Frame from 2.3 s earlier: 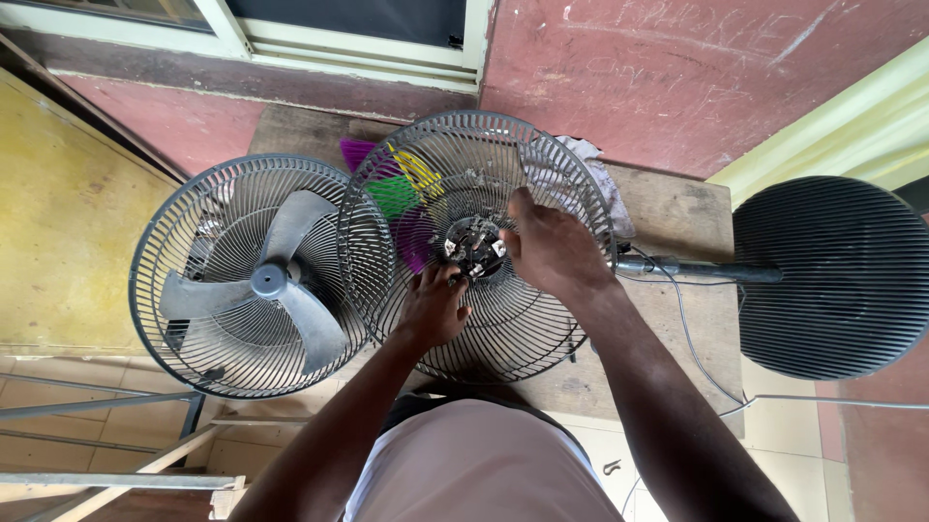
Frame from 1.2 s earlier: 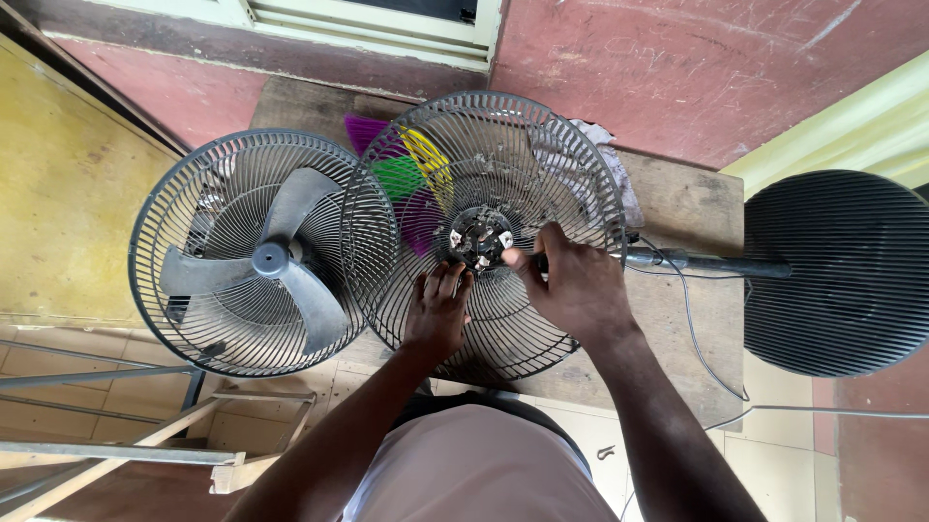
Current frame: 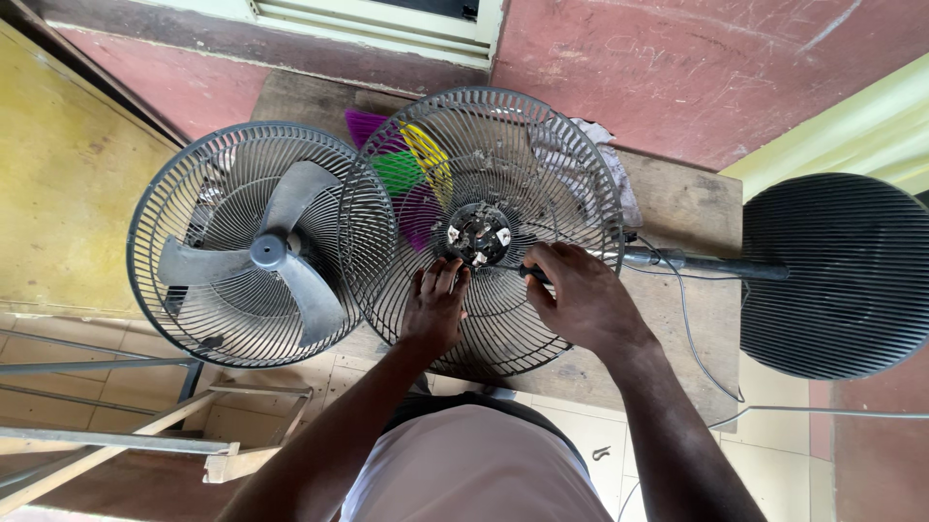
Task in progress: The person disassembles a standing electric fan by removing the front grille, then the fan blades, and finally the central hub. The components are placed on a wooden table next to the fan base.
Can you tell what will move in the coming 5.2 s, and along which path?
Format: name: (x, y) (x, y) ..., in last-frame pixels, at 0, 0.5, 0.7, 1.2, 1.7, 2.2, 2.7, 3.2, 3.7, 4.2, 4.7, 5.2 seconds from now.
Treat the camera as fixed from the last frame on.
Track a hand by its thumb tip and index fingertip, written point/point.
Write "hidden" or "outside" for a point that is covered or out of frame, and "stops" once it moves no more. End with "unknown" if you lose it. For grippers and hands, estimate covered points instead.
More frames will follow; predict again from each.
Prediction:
right hand: (527, 281)/(532, 267) (535, 282)/(540, 267) (535, 282)/(538, 269) (529, 280)/(534, 268) (530, 280)/(535, 267) (537, 276)/(540, 262) (523, 276)/(529, 266) (508, 256)/(521, 252) (521, 256)/(536, 244) (512, 268)/(535, 257) (521, 255)/(530, 249) (519, 259)/(527, 239)

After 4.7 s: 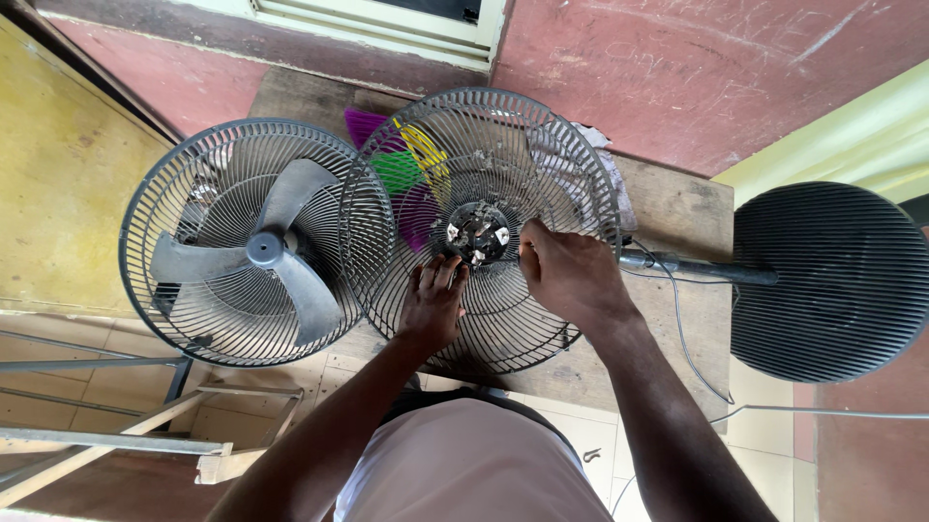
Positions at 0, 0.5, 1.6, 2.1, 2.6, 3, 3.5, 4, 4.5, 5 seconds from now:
right hand: (524, 252)/(532, 246) (522, 257)/(530, 237) (539, 239)/(550, 245) (526, 233)/(536, 235) (527, 247)/(547, 243) (508, 250)/(533, 235) (517, 259)/(539, 250) (527, 252)/(532, 236) (516, 246)/(517, 221) (517, 241)/(531, 217)

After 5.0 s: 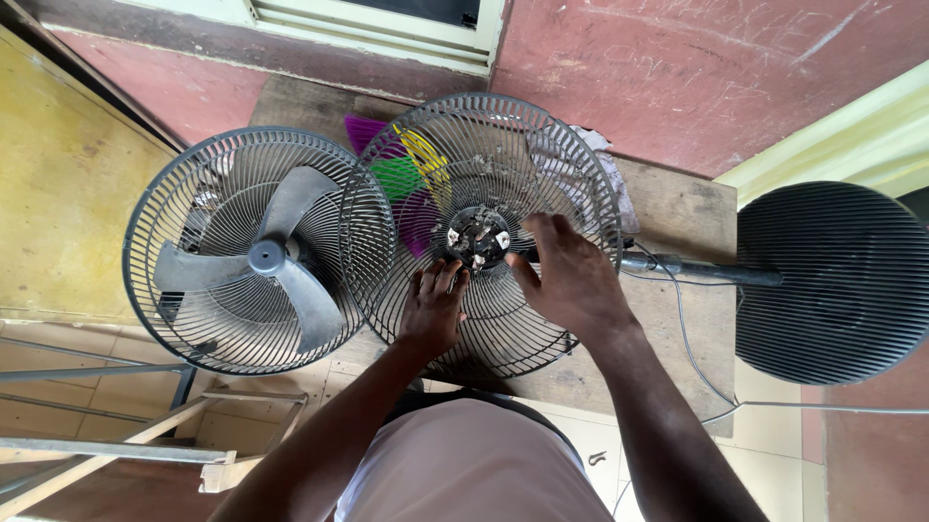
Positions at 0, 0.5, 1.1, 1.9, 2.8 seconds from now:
right hand: (515, 249)/(529, 224) (526, 255)/(547, 244) (513, 257)/(524, 228) (519, 262)/(532, 214) (508, 257)/(534, 229)

